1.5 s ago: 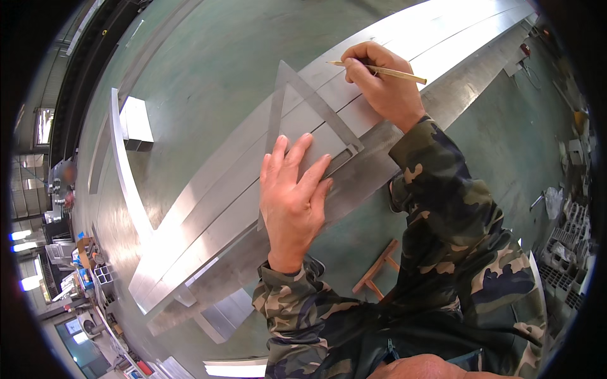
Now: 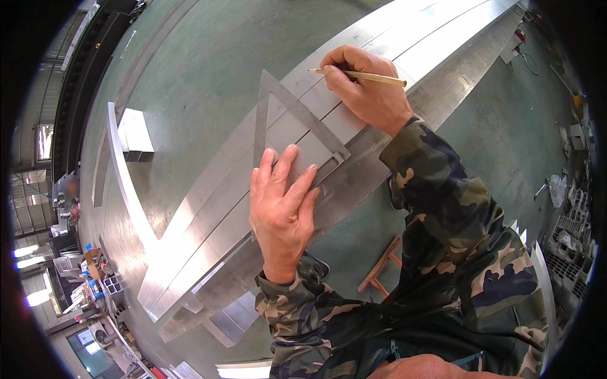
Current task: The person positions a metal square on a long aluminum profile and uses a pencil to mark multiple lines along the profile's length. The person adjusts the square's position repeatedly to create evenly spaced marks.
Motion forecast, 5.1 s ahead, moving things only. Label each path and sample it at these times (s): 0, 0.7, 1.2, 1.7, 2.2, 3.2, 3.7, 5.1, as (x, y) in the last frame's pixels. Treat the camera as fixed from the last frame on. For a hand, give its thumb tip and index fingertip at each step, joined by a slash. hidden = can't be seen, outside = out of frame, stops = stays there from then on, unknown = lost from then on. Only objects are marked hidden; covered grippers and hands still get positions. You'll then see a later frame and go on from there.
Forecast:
metal triangle square: (288, 151) (287, 151) (289, 149) (290, 148) (289, 148) (313, 126) (305, 130) (299, 135)
wooden pencil: (358, 75) (336, 70) (322, 77) (336, 79) (361, 84) (382, 55) (370, 59) (361, 64)
left hand: (308, 192)/(311, 168) (310, 191)/(312, 169) (313, 189)/(314, 167) (314, 187)/(315, 165) (316, 187)/(315, 165) (330, 164)/(332, 142) (321, 167)/(326, 143) (321, 168)/(325, 145)
right hand: (329, 69)/(328, 66) (310, 73)/(309, 69) (297, 78)/(299, 76) (310, 82)/(311, 80) (331, 92)/(336, 95) (354, 48)/(349, 49) (346, 52)/(341, 53) (339, 57)/(335, 58)

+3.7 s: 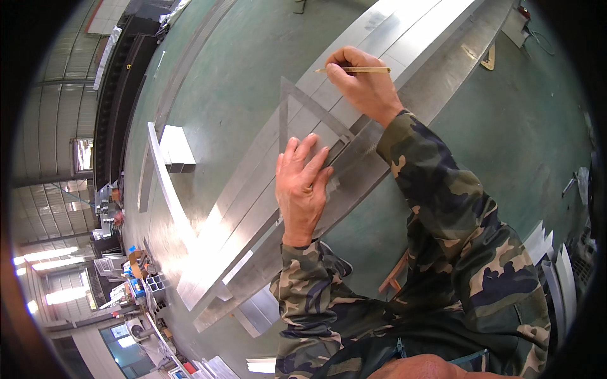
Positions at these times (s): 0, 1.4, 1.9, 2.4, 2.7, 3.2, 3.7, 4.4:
wooden pencil: (353, 69) (345, 76) (347, 74) (338, 79) (343, 78) (330, 77) (318, 83) (331, 85)
right hand: (328, 68)/(326, 69) (323, 73)/(323, 74) (324, 72)/(323, 73) (316, 78)/(315, 78) (321, 76)/(320, 76) (314, 80)/(310, 77) (306, 87)/(303, 83) (317, 92)/(317, 93)

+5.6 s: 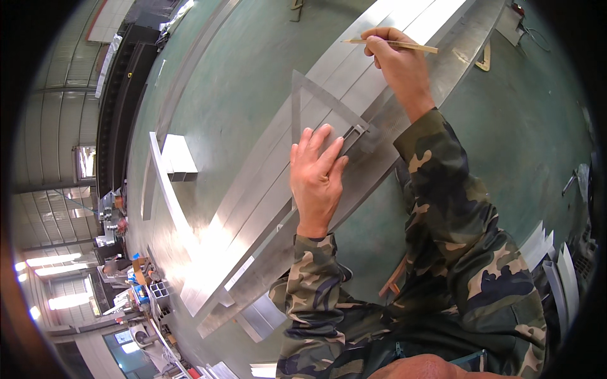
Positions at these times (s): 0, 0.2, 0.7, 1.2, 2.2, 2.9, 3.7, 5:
metal triangle square: (319, 131) (316, 126) (317, 128) (317, 128) (320, 127) (320, 129) (322, 131) (333, 107)
wooden pencil: (390, 44) (381, 49) (379, 53) (374, 55) (377, 55) (336, 62) (361, 66) (393, 69)
left hand: (339, 159)/(340, 140) (338, 155)/(337, 136) (337, 157)/(337, 139) (338, 158)/(337, 140) (340, 158)/(338, 140) (346, 156)/(337, 139) (345, 156)/(336, 139) (349, 148)/(346, 125)
right hand: (370, 38)/(360, 38) (362, 45)/(354, 45) (360, 48)/(351, 50) (355, 52)/(348, 52) (355, 53)/(349, 53) (322, 65)/(319, 63) (345, 75)/(345, 78) (379, 58)/(372, 46)

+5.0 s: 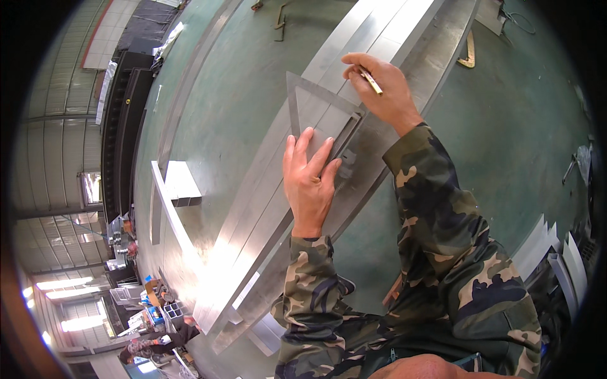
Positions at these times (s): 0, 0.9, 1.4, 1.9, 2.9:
wooden pencil: (369, 80) (366, 85) (363, 77) (328, 61) (331, 63)
right hand: (353, 71)/(346, 60) (350, 77)/(341, 65) (347, 69)/(339, 60) (315, 66)/(315, 63) (318, 69)/(319, 67)

